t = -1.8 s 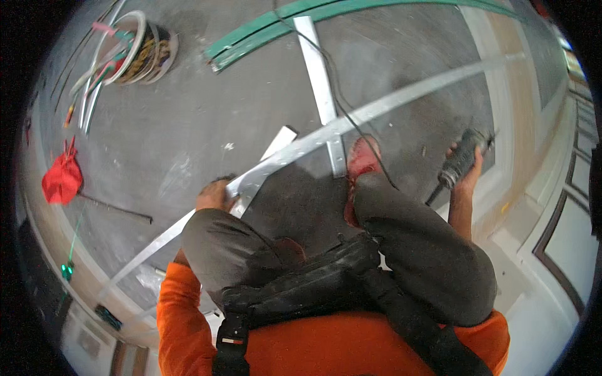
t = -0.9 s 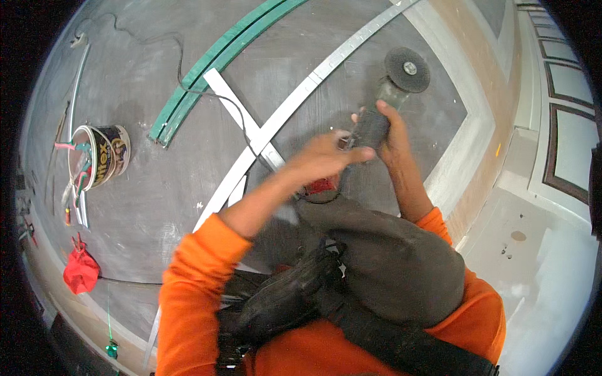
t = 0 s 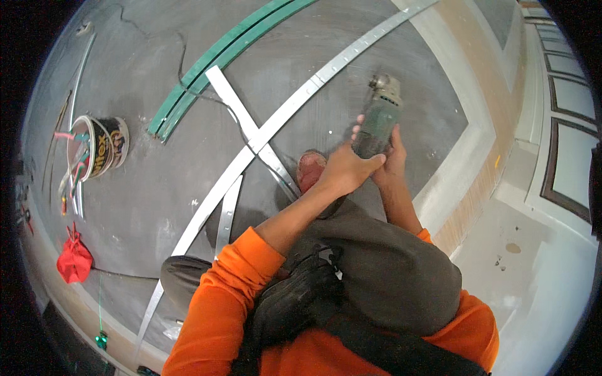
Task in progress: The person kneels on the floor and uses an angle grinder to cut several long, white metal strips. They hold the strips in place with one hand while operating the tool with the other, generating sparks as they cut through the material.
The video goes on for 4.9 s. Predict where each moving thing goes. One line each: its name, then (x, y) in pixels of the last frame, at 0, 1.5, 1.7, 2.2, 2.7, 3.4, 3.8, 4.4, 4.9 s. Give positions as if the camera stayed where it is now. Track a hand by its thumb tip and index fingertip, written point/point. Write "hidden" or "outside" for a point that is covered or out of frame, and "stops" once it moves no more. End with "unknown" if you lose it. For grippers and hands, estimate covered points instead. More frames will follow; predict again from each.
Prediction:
angle grinder: (378, 117) (361, 104) (359, 104) (345, 104) (345, 106) (342, 105) (342, 105) (338, 102) (336, 96)
long silver-white metal strip: (237, 166) (227, 182) (227, 174) (222, 169) (231, 158) stops
left hand: (382, 160)/(359, 146) (225, 191)/(215, 175) (224, 194)/(214, 178) (248, 127)/(245, 115) (248, 158)/(230, 153) (249, 157)/(231, 151) (249, 156)/(232, 158) (248, 157)/(231, 157) (248, 157)/(231, 153)
right hand: (397, 125)/(370, 115) (356, 128)/(361, 115) (355, 123)/(362, 111) (343, 122)/(353, 101) (343, 125)/(353, 100) (343, 124)/(350, 102) (344, 124)/(347, 99) (337, 122)/(338, 102) (336, 119)/(344, 95)

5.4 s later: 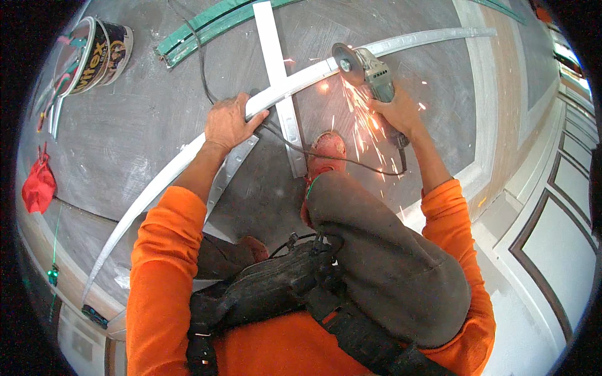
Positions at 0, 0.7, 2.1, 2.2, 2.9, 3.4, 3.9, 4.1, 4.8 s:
angle grinder: (377, 82) (387, 93) (383, 94) (382, 94) (377, 90) (375, 86) (385, 84) (384, 88) (376, 91)
left hand: (265, 113)/(246, 101) (257, 115)/(248, 106) (254, 118)/(244, 105) (254, 118)/(244, 105) stops
right hand: (370, 102)/(385, 82) (379, 114)/(392, 97) (374, 115)/(394, 96) (373, 115)/(393, 96) (369, 111)/(382, 89) (368, 106)/(378, 84) (376, 105)/(387, 88) (376, 109)/(388, 93) (370, 113)/(384, 92)

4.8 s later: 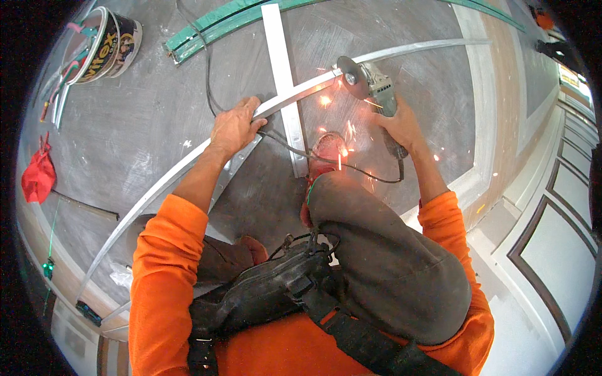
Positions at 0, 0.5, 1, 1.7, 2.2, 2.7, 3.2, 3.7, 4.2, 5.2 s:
angle grinder: (380, 96) (459, 97) (455, 16) (178, 56) (194, 145) stops
long silver-white metal strip: (256, 114) (193, 142) (134, 218) (134, 233) (128, 234) (124, 239) (124, 237) (125, 237) (126, 237) (125, 246)
left hand: (264, 119)/(255, 107) (221, 136)/(215, 111) (167, 197)/(163, 179) (145, 207)/(155, 208) (124, 218)/(134, 209) (119, 222)/(129, 214) (119, 222)/(128, 214) (120, 221)/(129, 214) (119, 221)/(129, 214) (117, 236)/(124, 230)
right hand: (374, 116)/(388, 96) (455, 104)/(450, 106) (445, 8)/(447, 14) (184, 74)/(188, 52) (215, 159)/(191, 129) (214, 162)/(191, 130) (215, 159)/(194, 130) (216, 157)/(196, 124) (215, 157)/(188, 123) (218, 158)/(190, 134)

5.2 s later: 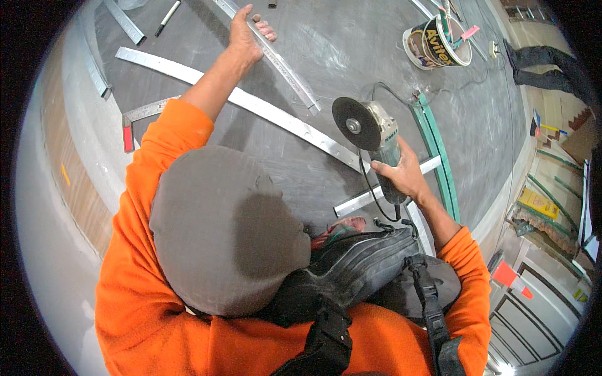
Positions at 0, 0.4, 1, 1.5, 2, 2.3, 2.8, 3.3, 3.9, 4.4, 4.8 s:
left hand: (252, 7)/(255, 19) (253, 6)/(254, 18) (254, 7)/(254, 19) (255, 7)/(255, 21) (252, 9)/(255, 22) (242, 9)/(259, 17) (230, 10)/(257, 18) (230, 14)/(256, 21) (236, 7)/(253, 20) (228, 11)/(250, 24) (228, 11)/(252, 23)

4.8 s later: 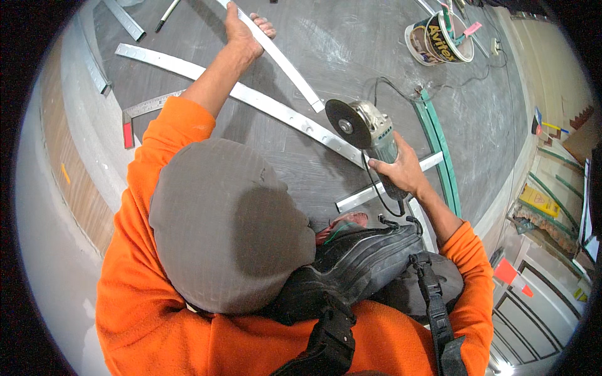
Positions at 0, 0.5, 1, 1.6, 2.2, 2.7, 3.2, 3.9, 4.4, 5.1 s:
angle grinder: (377, 139) (376, 138) (373, 133) (408, 137) (417, 93) (361, 42) (345, 36) (346, 36) (315, 54) (293, 48)
long silver-white metal strip: (229, 6) (227, 5) (227, 7) outside outside (115, 188) (198, 208) (202, 198) (245, 266) (234, 284)
left hand: (226, 7)/(250, 19) (225, 8)/(249, 21) (227, 10)/(249, 24) (268, 20)/(264, 28) (200, 11)/(185, 24) (179, 265)/(171, 273) (275, 334)/(274, 337) (217, 209)/(204, 215) (266, 298)/(265, 301) (222, 255)/(212, 252)

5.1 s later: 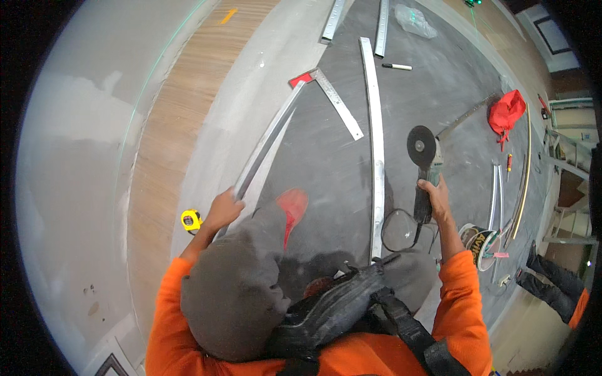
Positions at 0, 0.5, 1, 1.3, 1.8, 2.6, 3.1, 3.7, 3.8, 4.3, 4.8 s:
angle grinder: (427, 171) (339, 151) (292, 196) (250, 223) (222, 254) (225, 267) (217, 278) (210, 290) stops
long silver-white metal strip: (218, 228) (175, 293) (200, 303) (184, 324) (180, 339) (191, 334) (186, 339) (188, 347) stops
left hand: (241, 204)/(235, 194) (182, 300)/(171, 295) (204, 307)/(194, 300) (189, 320)/(181, 316) (183, 335)/(176, 335) (197, 319)/(199, 318) (181, 339)/(182, 329) (182, 346)/(184, 337) stops
right hand: (420, 183)/(424, 174) (334, 165)/(336, 147) (289, 214)/(289, 187) (252, 241)/(248, 217) (230, 270)/(221, 247) (233, 279)/(224, 258) (226, 291)/(216, 269) (220, 300)/(207, 283) stops

